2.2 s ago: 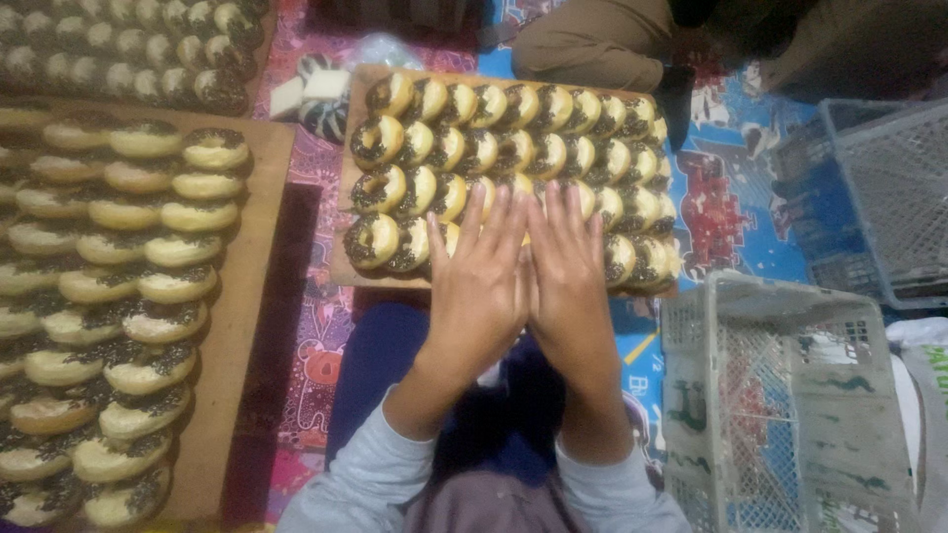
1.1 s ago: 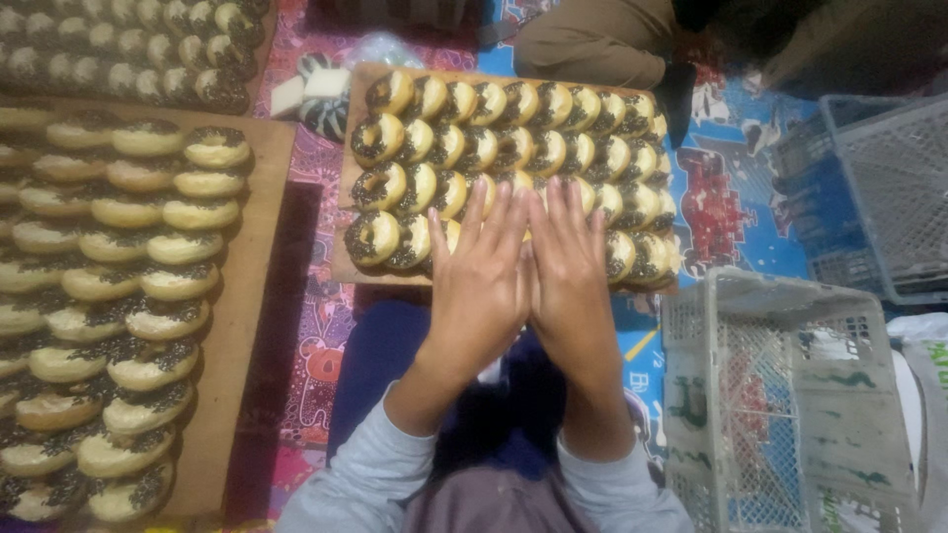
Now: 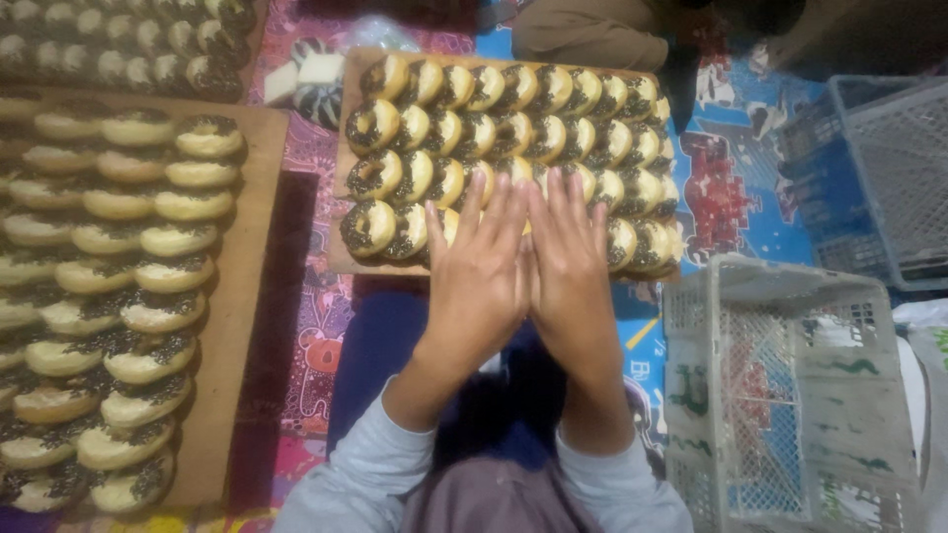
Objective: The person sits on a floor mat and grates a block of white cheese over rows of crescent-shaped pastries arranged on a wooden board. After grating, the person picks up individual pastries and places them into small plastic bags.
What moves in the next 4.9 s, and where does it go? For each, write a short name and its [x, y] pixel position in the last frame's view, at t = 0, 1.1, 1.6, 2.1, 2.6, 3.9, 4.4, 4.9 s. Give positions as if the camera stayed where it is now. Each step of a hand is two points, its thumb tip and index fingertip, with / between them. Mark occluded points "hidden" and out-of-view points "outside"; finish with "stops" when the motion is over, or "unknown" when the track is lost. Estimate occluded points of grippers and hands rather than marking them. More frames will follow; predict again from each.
white cheese block: hidden hidden hidden hidden [563, 359] [560, 367] [558, 373] [547, 300]
small metal hand grater: hidden hidden hidden hidden [540, 369] [543, 404] [532, 408] [524, 328]
left hand: [524, 243]/[519, 185] [528, 241]/[520, 181] [507, 318]/[510, 308] [492, 290]/[495, 267] [483, 292]/[481, 267] [547, 417]/[551, 401] [534, 387]/[529, 353] [533, 346]/[536, 338]
right hand: [529, 240]/[533, 182] [527, 235]/[527, 178] [524, 322]/[538, 313] [506, 339]/[521, 340] [564, 378]/[561, 367] [571, 387]/[571, 379] [578, 386]/[557, 370] [553, 309]/[552, 289]

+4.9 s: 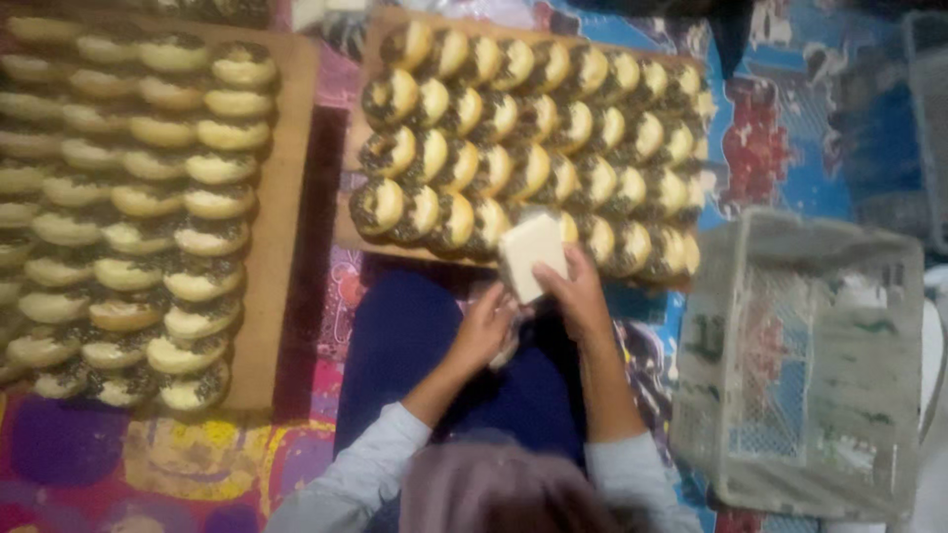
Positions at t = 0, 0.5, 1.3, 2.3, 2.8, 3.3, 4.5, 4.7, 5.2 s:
white cheese block: [533, 256] [478, 18] [419, 11] [434, 47] [472, 40] [459, 45] [490, 46] [480, 58] [482, 65]
small metal hand grater: [510, 281] [412, 27] [414, 62] [430, 94] [441, 127] [451, 83] [474, 99] [465, 84] [471, 114]
left hand: [517, 300]/[521, 291] [408, 73]/[418, 68] [414, 87]/[422, 92] [437, 120]/[447, 127] [446, 160]/[449, 158] [458, 106]/[456, 111] [481, 133]/[480, 128] [474, 109]/[479, 108] [479, 135]/[485, 140]
right hand: [538, 266]/[541, 244] [484, 10]/[469, 14] [408, 9]/[432, 0] [425, 49]/[449, 38] [459, 32]/[486, 36] [449, 41]/[473, 37] [479, 41]/[503, 41] [470, 57]/[498, 45] [473, 69]/[497, 56]

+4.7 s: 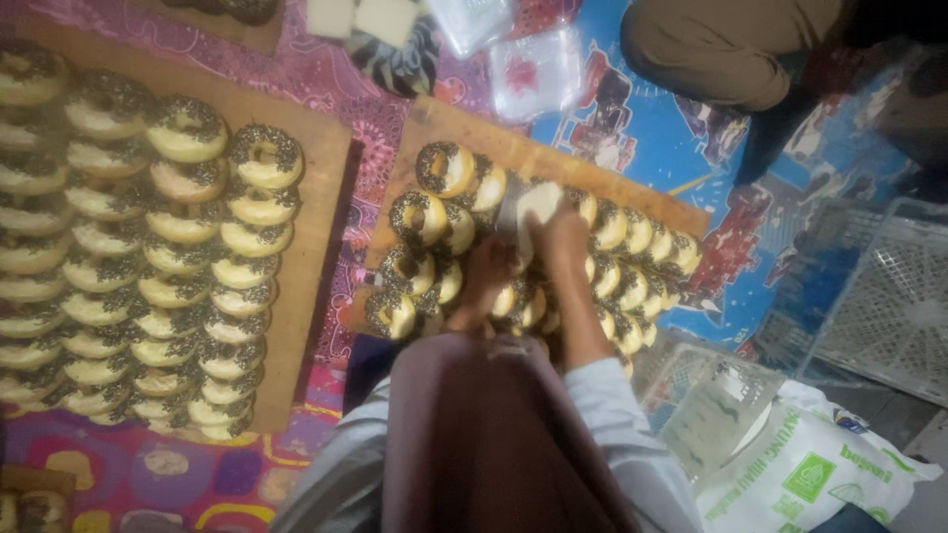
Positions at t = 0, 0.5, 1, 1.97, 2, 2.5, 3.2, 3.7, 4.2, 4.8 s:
white cheese block: [538, 212] [536, 189] [584, 229] [588, 216] [595, 220] [616, 234] [608, 213] [679, 258] [655, 236] [680, 243]
small metal hand grater: [511, 210] [507, 228] [536, 238] [543, 275] [545, 277] [579, 229] [573, 261] [609, 261] [625, 235] [607, 287]
left hand: [513, 249]/[518, 245] [509, 261]/[513, 264] [528, 271]/[531, 267] [540, 275]/[545, 275] [539, 275]/[545, 276] [569, 264]/[573, 270] [562, 301]/[560, 309] [592, 294]/[597, 297] [613, 270]/[616, 272] [585, 317]/[585, 325]
right hand: [527, 213]/[561, 199] [525, 195]/[555, 180] [577, 228]/[600, 228] [585, 212]/[611, 208] [592, 215]/[619, 211] [610, 235]/[632, 234] [606, 216]/[633, 210] [677, 255]/[691, 250] [651, 235]/[682, 232] [680, 236]/[691, 239]

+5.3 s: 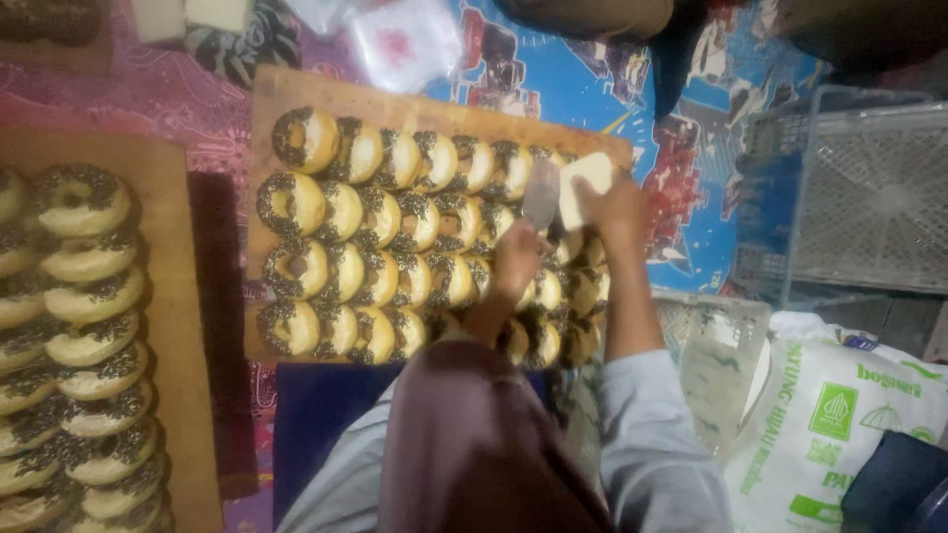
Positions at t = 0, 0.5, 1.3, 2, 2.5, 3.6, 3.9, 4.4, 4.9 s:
white cheese block: [585, 188] [567, 177] [609, 195] [626, 185] [601, 171] [641, 184] [613, 174] [611, 162] [657, 193]
small metal hand grater: [541, 194] [543, 187] [534, 241] [570, 188] [567, 183] [585, 195] [586, 181] [578, 235] [599, 209]
left hand: [534, 236]/[544, 232] [539, 221]/[547, 225] [521, 280]/[531, 294] [565, 233]/[572, 237] [567, 217]/[573, 224] [577, 233]/[582, 237] [579, 221]/[588, 222] [574, 268]/[579, 274] [585, 247]/[590, 255]
right hand: [575, 183]/[604, 186] [562, 172]/[591, 170] [610, 182]/[610, 191] [611, 189]/[621, 190] [588, 174]/[606, 188] [630, 180]/[641, 177] [599, 176]/[613, 200] [594, 167]/[615, 184] [644, 186]/[657, 182]

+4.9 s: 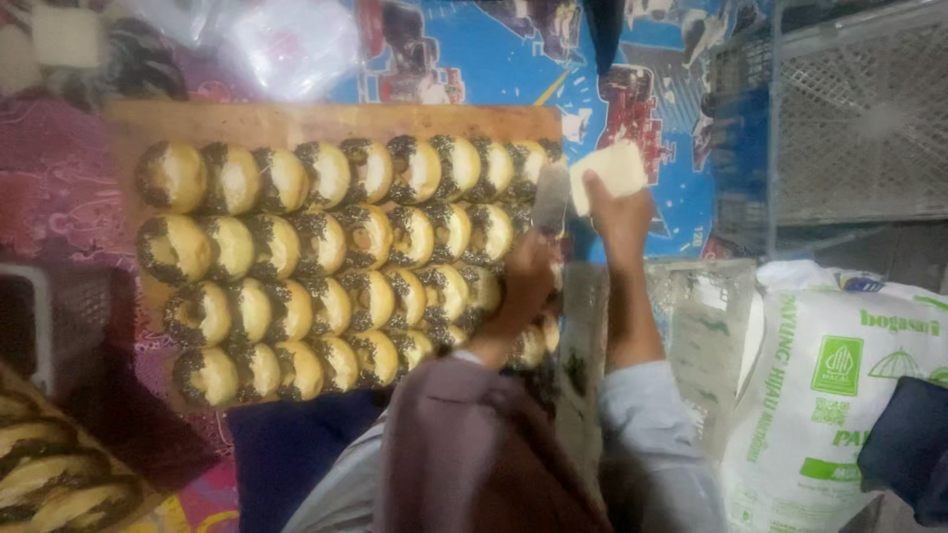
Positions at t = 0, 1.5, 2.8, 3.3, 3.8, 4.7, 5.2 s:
white cheese block: [607, 176] [577, 215] [329, 393] [170, 294] [175, 259] [183, 231] [245, 260]
small metal hand grater: [551, 198] [473, 246] [164, 420] [171, 298] [179, 242] [229, 329] [219, 267]
left hand: [541, 241]/[549, 248] [476, 310]/[485, 307] [186, 425]/[172, 424] [189, 343]/[205, 322] [209, 280]/[226, 284] [240, 370]/[259, 368] [249, 315]/[256, 315]
right hand: [591, 170]/[607, 163] [559, 216]/[568, 197] [328, 393]/[329, 367] [146, 293]/[174, 266] [154, 247]/[171, 228] [158, 225]/[184, 206] [230, 253]/[259, 236]

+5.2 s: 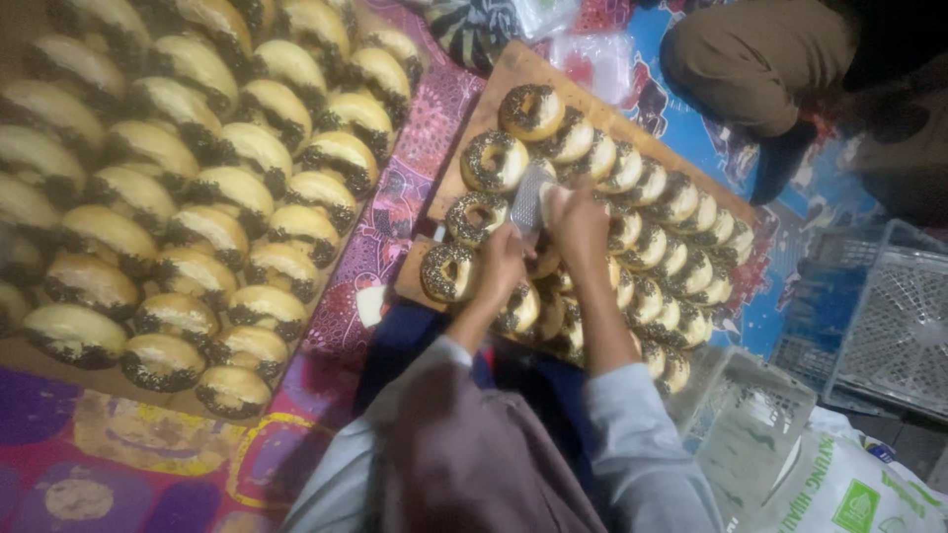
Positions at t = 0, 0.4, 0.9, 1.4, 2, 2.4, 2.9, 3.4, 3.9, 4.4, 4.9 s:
white cheese block: [554, 203] [537, 179] [566, 187] [579, 217] [580, 196] [621, 219] [599, 214] [652, 233] [638, 229] [659, 226] [663, 260]
small metal hand grater: [530, 197] [521, 203] [518, 268] [563, 212] [557, 260] [573, 237] [579, 223] [608, 260] [617, 232] [623, 296] [640, 252]
left hand: [521, 242]/[525, 245] [516, 243]/[520, 251] [500, 302]/[512, 301] [549, 246]/[556, 249] [536, 294]/[544, 296] [557, 263]/[567, 267] [564, 260]/[569, 266] [595, 281]/[600, 291] [609, 264]/[615, 267] [599, 323]/[606, 326] [625, 286]/[629, 286]
right hand: [561, 192]/[572, 192] [544, 170]/[556, 167] [569, 174]/[582, 174] [586, 203]/[598, 202] [582, 179]/[594, 179] [624, 207]/[628, 207] [606, 205]/[609, 205] [662, 219]/[668, 219] [646, 212]/[652, 216] [665, 215]/[669, 216] [670, 244]/[679, 245]

